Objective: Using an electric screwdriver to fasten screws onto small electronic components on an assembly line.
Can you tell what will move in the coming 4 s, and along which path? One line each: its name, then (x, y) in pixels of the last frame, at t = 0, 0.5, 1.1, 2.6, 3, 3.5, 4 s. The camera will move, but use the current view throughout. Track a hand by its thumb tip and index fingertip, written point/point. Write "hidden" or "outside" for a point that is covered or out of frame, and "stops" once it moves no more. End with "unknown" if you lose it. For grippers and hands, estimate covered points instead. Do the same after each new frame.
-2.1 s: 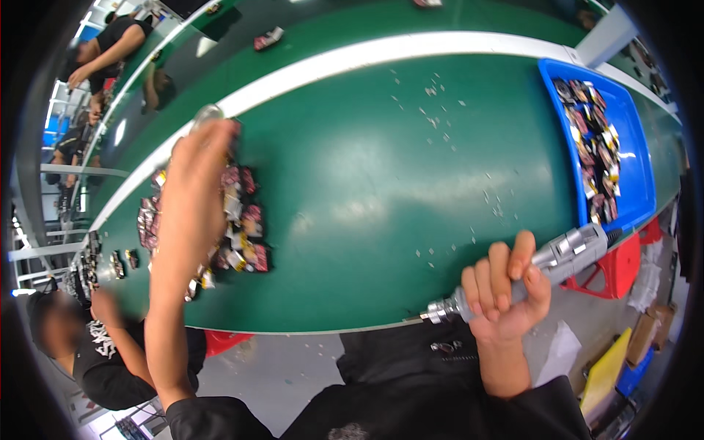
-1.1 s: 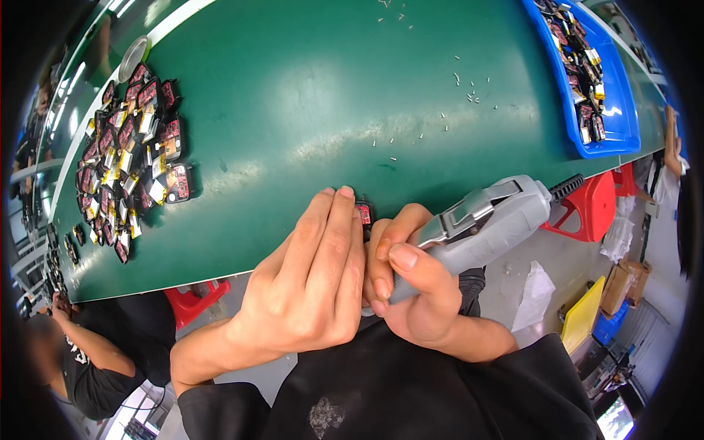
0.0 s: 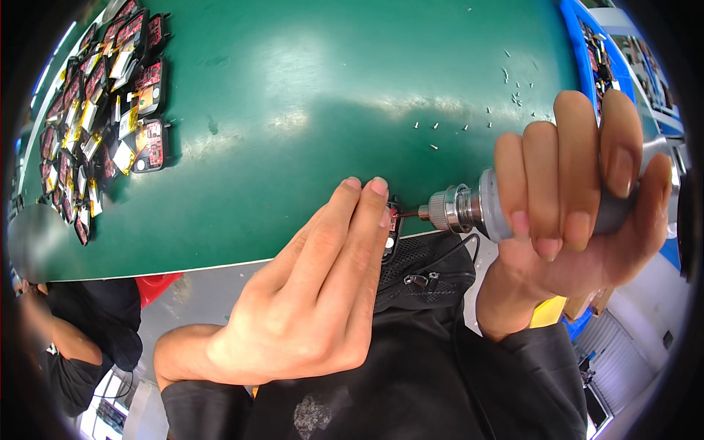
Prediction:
silver electric screwdriver: (550, 202) (608, 211) (602, 202) (592, 250) (589, 265) (596, 256) (569, 192)
left hand: (344, 251)/(369, 209) (340, 258)/(368, 206) (57, 174)/(32, 149) (417, 272)/(415, 265) (415, 291)/(419, 284) (417, 251)/(420, 259) unknown
right hand: (659, 169)/(624, 186) (674, 224)/(598, 228) (623, 196)/(600, 192) (654, 227)/(646, 234) (656, 239)/(647, 248) (653, 243)/(642, 247) (605, 171)/(586, 179)

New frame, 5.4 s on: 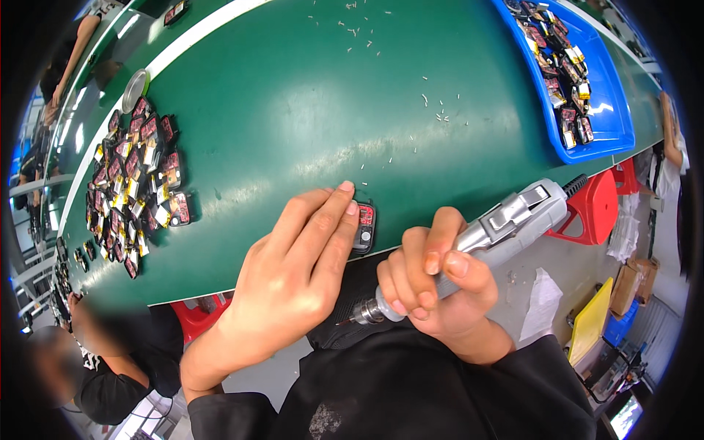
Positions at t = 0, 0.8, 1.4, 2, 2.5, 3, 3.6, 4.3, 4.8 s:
silver electric screwdriver: (468, 253) (499, 233) (492, 184) (449, 168) (534, 192) (507, 190) (515, 193) (505, 254) (500, 266)
small black component with red circuit board: (361, 227) (374, 233) (379, 233) (373, 231) hidden hidden hidden hidden hidden
left hand: (329, 240)/(344, 207) (348, 254)/(350, 226) (349, 254)/(357, 225) (351, 263)/(353, 227) (132, 222)/(108, 192) (293, 53)/(295, 26) (276, 66)/(276, 57) (339, 295)/(344, 286) (354, 280)/(355, 278)
right hand: (455, 253)/(440, 265) (528, 223)/(494, 241) (589, 126)/(547, 151) (509, 150)/(483, 174) (559, 177)/(539, 183) (501, 178)/(486, 187) (507, 188)/(485, 204) (603, 212)/(578, 227) (599, 238)/(563, 249)

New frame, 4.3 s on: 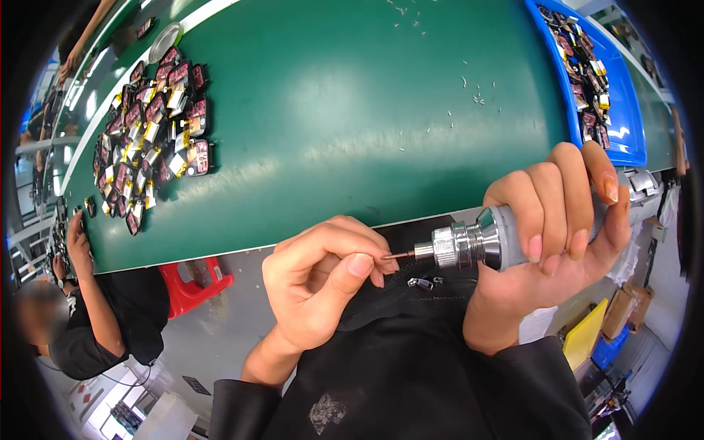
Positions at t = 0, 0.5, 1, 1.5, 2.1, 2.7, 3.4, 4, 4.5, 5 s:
silver electric screwdriver: (544, 223) (542, 232) (543, 192) (516, 174) (520, 173) (516, 211) (515, 217) (477, 230) (533, 179) (500, 168)
small black component with red circuit board: (145, 27) (145, 27) (145, 27) (125, 54) (246, 51) (347, 170) (362, 171) (396, 202) (393, 213) (398, 217)
left hand: (373, 257)/(376, 251) (386, 246)/(385, 246) (325, 228)/(336, 163) (122, 61)/(109, 64) (237, 88)/(249, 39) (333, 200)/(352, 164) (336, 180)/(358, 151) (368, 219)/(377, 189) (359, 230)/(371, 195) (363, 228)/(379, 197)
right hand: (628, 192)/(609, 200) (626, 212)/(600, 215) (609, 160)/(589, 162) (534, 154)/(512, 166) (534, 157)/(515, 173) (533, 188)/(517, 195) (525, 198)/(509, 203) (437, 227)/(432, 225) (624, 135)/(593, 146) (593, 118)/(557, 150)

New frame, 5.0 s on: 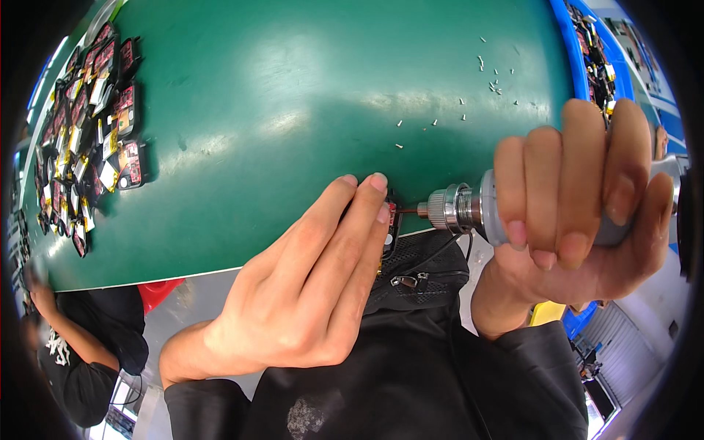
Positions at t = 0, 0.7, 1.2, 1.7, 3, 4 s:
silver electric screwdriver: (550, 205) (610, 207) (567, 199) (581, 202) (604, 295) (576, 190)
small black component with red circuit board: (387, 229) (363, 236) hidden hidden hidden hidden
left hand: (342, 239)/(366, 206) (338, 244)/(354, 209) (130, 125)/(117, 75) (362, 140)/(407, 108) (404, 276)/(393, 281) unknown
right hand: (668, 189)/(628, 212) (650, 225)/(607, 199) (575, 178)/(557, 183) (585, 195)/(561, 200) (663, 277)/(651, 286) (581, 176)/(565, 177)

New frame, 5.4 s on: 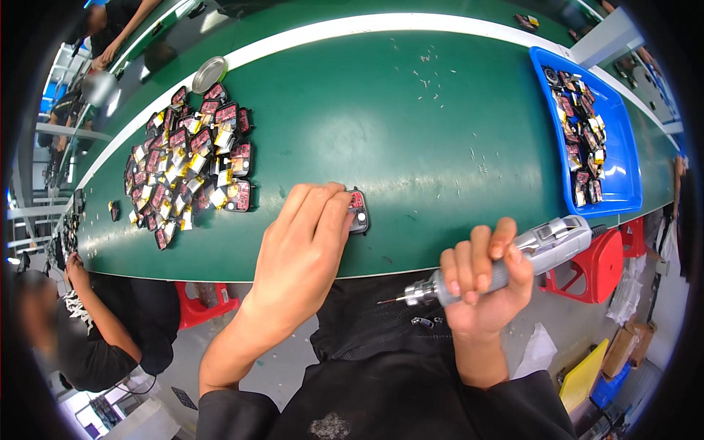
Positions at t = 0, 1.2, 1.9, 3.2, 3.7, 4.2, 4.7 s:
silver electric screwdriver: (504, 262) (506, 230) (498, 228) (498, 250) (512, 241) (498, 230) (472, 221)
small black component with red circuit board: (354, 211) (400, 258) stops
left hand: (344, 220)/(352, 197) (372, 275)/(385, 250) (396, 280)/(388, 249) (382, 270)/(388, 243) (392, 290)/(392, 247) (387, 286)/(391, 245) (386, 284)/(392, 251)
right hand: (513, 246)/(503, 253) (587, 189)/(546, 215) (568, 188)/(539, 204) (567, 205)/(539, 216) (581, 201)/(556, 211) (566, 189)/(535, 204) (529, 159)/(486, 197)

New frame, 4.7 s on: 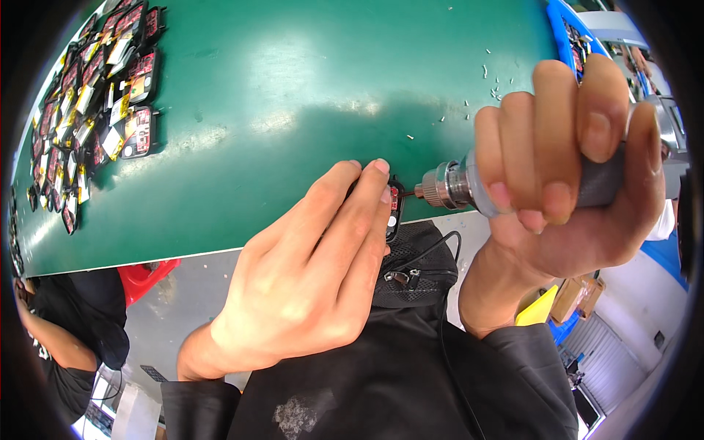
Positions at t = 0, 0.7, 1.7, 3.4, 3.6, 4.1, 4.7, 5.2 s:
silver electric screwdriver: (556, 174) (622, 192) (601, 214) (582, 181) (579, 187) (573, 188) stops
small black component with red circuit board: (388, 210) (387, 206) (311, 228) hidden hidden hidden hidden hidden
left hand: (361, 243)/(375, 198) (366, 235)/(379, 192) (336, 245)/(300, 196) (451, 129)/(488, 41) (469, 165)/(512, 85) (287, 54)/outside (318, 145)/(347, 117) (318, 180)/(326, 182)
right hand: (650, 119)/(603, 146) (602, 113)/(553, 149) (631, 188)/(624, 182) (586, 177)/(571, 180) (587, 179)/(576, 181) (591, 174)/(577, 175) (590, 172)/(582, 175) (593, 169)/(584, 171)

